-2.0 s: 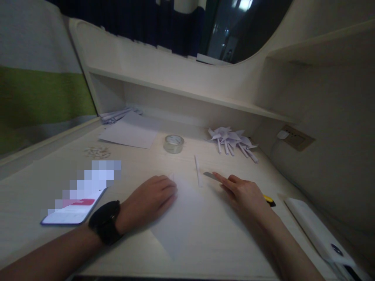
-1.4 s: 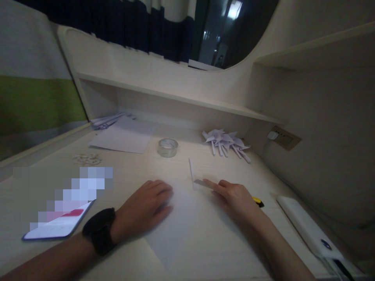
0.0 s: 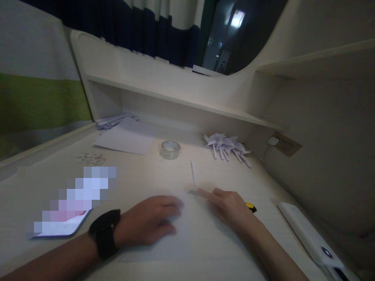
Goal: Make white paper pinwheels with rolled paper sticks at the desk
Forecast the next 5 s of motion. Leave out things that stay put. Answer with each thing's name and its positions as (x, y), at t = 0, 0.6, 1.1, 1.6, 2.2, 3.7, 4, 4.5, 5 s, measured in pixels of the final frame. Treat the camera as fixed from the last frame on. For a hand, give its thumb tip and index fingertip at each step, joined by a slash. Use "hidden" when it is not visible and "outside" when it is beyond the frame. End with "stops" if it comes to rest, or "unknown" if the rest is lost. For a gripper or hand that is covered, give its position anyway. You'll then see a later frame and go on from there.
yellow utility knife: (224, 200) (226, 200) (230, 207) (232, 207) (232, 207) (233, 207) stops
square white paper with diagonal slits: (163, 230) (160, 228) (159, 222) (158, 215) stops
left hand: (175, 228)/(184, 218) (173, 216)/(187, 219) (172, 218)/(191, 221) (168, 219)/(190, 221) (169, 218)/(189, 221) (173, 224)/(190, 221) (182, 230)/(194, 223) (182, 230)/(195, 222) (182, 230)/(196, 221)
right hand: (215, 203)/(200, 190) (218, 205)/(201, 195) (225, 216)/(202, 205) (228, 215)/(203, 206) (225, 214)/(204, 206) (223, 214)/(203, 208) (224, 215)/(203, 208) (221, 216)/(203, 208) (221, 216)/(203, 208)

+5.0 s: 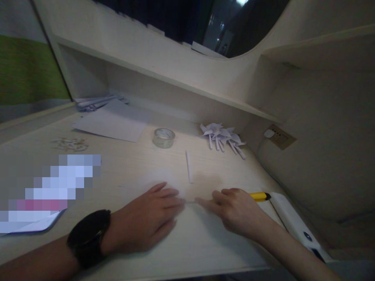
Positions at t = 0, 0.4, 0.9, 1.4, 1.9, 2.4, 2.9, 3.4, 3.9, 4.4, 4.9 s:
yellow utility knife: (230, 199) (230, 200) (230, 200) (226, 187) (218, 191) (219, 191) stops
square white paper with diagonal slits: (151, 205) (151, 205) (151, 206) (155, 197) (146, 190) stops
left hand: (175, 222)/(191, 212) (174, 223)/(192, 212) (171, 225)/(190, 209) (170, 204)/(173, 204) (169, 206)/(171, 212) (169, 206)/(173, 211) (169, 205)/(174, 210) (171, 207)/(181, 207) stops
right hand: (215, 207)/(198, 199) (217, 206)/(198, 199) (218, 207)/(198, 199) (224, 192)/(199, 182) (212, 198)/(189, 190) (212, 198)/(190, 191) (212, 197)/(190, 191) stops

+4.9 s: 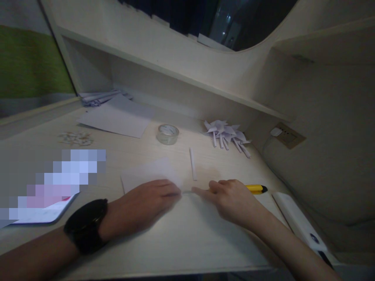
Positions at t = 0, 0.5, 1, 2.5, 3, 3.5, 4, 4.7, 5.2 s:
yellow utility knife: (227, 190) (226, 191) (226, 190) (231, 191) (233, 191) (234, 193) (234, 195) stops
square white paper with diagonal slits: (152, 187) (152, 187) (153, 187) (162, 182) (165, 185) (165, 180) stops
left hand: (176, 205)/(185, 204) (176, 205)/(185, 204) (173, 206)/(187, 201) (163, 193)/(180, 187) (156, 166)/(163, 163) (179, 208)/(193, 199) (179, 208)/(192, 201) (178, 210)/(191, 201) (179, 212)/(193, 200)
right hand: (214, 196)/(194, 188) (214, 197)/(194, 189) (217, 196)/(195, 188) (226, 196)/(203, 183) (221, 194)/(205, 181) (228, 198)/(205, 186) (230, 201)/(205, 188) stops

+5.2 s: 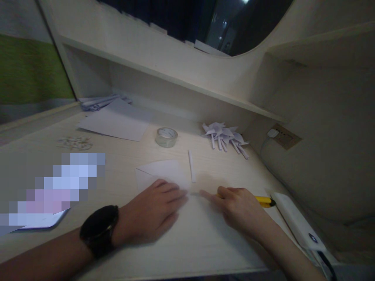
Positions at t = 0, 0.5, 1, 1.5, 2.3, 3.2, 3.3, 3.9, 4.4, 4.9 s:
yellow utility knife: (234, 198) (235, 198) (235, 198) (235, 199) (236, 199) (235, 188) (234, 188) (238, 192) (239, 192) (241, 194)
left hand: (178, 214)/(192, 202) (178, 213)/(194, 202) (177, 213)/(193, 202) (178, 214)/(194, 202) (180, 213)/(195, 201) (133, 148)/(141, 146) (131, 149)/(138, 149) (149, 178)/(141, 169) (151, 161)/(147, 157) (151, 155)/(149, 155)
right hand: (226, 203)/(202, 192) (225, 202)/(202, 192) (226, 202)/(202, 192) (227, 204)/(202, 193) (226, 203)/(202, 192) (223, 184)/(219, 170) (223, 183)/(220, 171) (222, 183)/(220, 174) (224, 183)/(220, 174) (181, 199)/(174, 193)

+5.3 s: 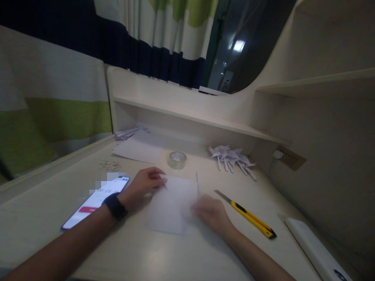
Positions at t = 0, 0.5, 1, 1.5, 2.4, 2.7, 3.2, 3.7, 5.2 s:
square white paper with diagonal slits: (172, 203) (175, 216) (174, 215) (175, 218) (186, 197) (186, 193) (188, 205) (188, 219) (190, 207)
left hand: (167, 179)/(166, 178) (176, 197)/(177, 198) (172, 194)/(178, 188) (177, 201)/(183, 202) (173, 182)/(166, 174) (178, 186)/(181, 181) (181, 206)/(187, 193) (187, 188)/(193, 188) (189, 189)/(191, 182)
right hand: (193, 213)/(190, 212) (189, 209)/(194, 218) (189, 211)/(193, 220) (190, 211)/(194, 219) (201, 209)/(200, 209) (203, 211)/(201, 210) (205, 200)/(205, 201) (201, 208)/(202, 207) (203, 190)/(200, 177)

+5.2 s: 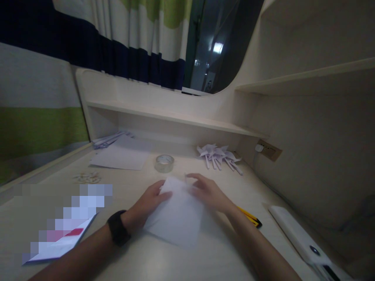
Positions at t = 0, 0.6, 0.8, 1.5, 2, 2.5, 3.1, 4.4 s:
square white paper with diagonal slits: (178, 211) (179, 203) (176, 201) (168, 215) (172, 211) (173, 202) (173, 206) (169, 218)
left hand: (176, 192)/(178, 185) (172, 192)/(171, 181) (164, 185)/(162, 172) (170, 200)/(174, 194) (169, 196)/(173, 190) (168, 192)/(171, 186) (171, 192)/(176, 188) (173, 204)/(171, 202)
right hand: (190, 192)/(187, 178) (194, 187)/(190, 186) (190, 191)/(186, 191) (175, 206)/(169, 204) (201, 203)/(199, 201) (193, 196)/(194, 189) (190, 194)/(187, 195) (182, 212)/(175, 209)

